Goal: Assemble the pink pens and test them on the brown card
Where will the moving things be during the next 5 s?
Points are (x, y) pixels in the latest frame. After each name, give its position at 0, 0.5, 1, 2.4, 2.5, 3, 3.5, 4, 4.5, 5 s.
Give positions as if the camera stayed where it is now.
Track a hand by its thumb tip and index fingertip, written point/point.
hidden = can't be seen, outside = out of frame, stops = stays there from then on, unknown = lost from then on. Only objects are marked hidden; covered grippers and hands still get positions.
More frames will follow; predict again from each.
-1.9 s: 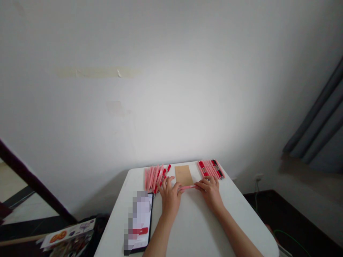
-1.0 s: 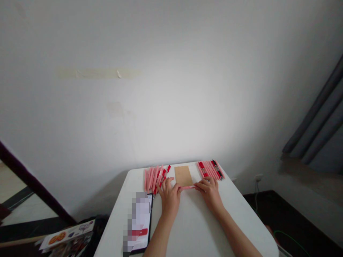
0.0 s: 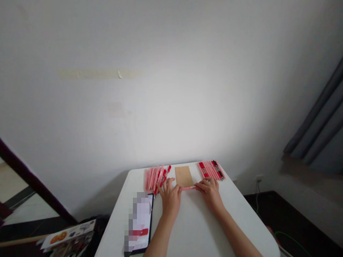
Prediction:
pink pen barrel: (189, 188) (190, 188) (192, 187) (200, 183) (200, 183) (199, 183) (200, 183) (196, 186) (192, 188) (191, 190)
left hand: (180, 188)/(181, 189) (182, 189)/(182, 188) (180, 187)/(180, 189) (172, 185)/(171, 187) (171, 185)/(169, 186) (173, 187)/(170, 189) (173, 188)/(170, 189) (179, 189)/(177, 186) (185, 193)/(185, 191) (186, 193)/(186, 192)
right hand: (197, 186)/(194, 185) (197, 186)/(194, 185) (197, 186)/(194, 185) (202, 181)/(200, 182) (202, 181)/(199, 182) (202, 182)/(199, 182) (201, 182)/(199, 182) (198, 185)/(195, 184) (195, 189)/(191, 187) (194, 189)/(190, 187)

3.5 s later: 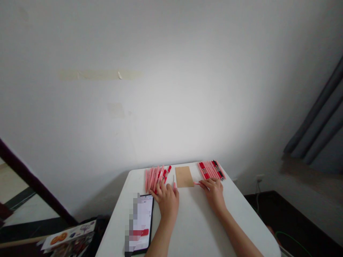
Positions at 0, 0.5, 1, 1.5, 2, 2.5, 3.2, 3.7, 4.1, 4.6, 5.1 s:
pink pen barrel: (200, 183) (196, 186) (192, 189) (191, 190) (191, 190) (195, 186) stops
left hand: (174, 188)/(170, 189) (179, 189)/(178, 186) (185, 193)/(185, 191) (187, 193)/(187, 192) (185, 194)/(186, 192) (182, 191)/(183, 191) (183, 190)/(182, 194) (184, 192)/(184, 189) (187, 194)/(187, 190) (189, 193)/(188, 192) (186, 192)/(187, 191)
right hand: (202, 182)/(199, 182) (198, 185)/(196, 184) (195, 189)/(192, 187) (194, 189)/(190, 188) (194, 190)/(190, 188) (198, 187)/(195, 185) (199, 186)/(196, 185) (198, 186)/(195, 185) (197, 188)/(193, 187) (196, 188)/(192, 188) (198, 186)/(194, 184)

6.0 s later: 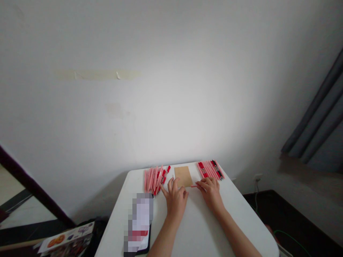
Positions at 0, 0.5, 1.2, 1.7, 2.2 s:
pink pen barrel: (196, 186) (195, 188) (195, 192) (198, 193) (196, 190)
left hand: (186, 192)/(186, 192) (183, 191)/(183, 189) (175, 190)/(174, 185) (174, 189)/(172, 187) (174, 189)/(172, 188)

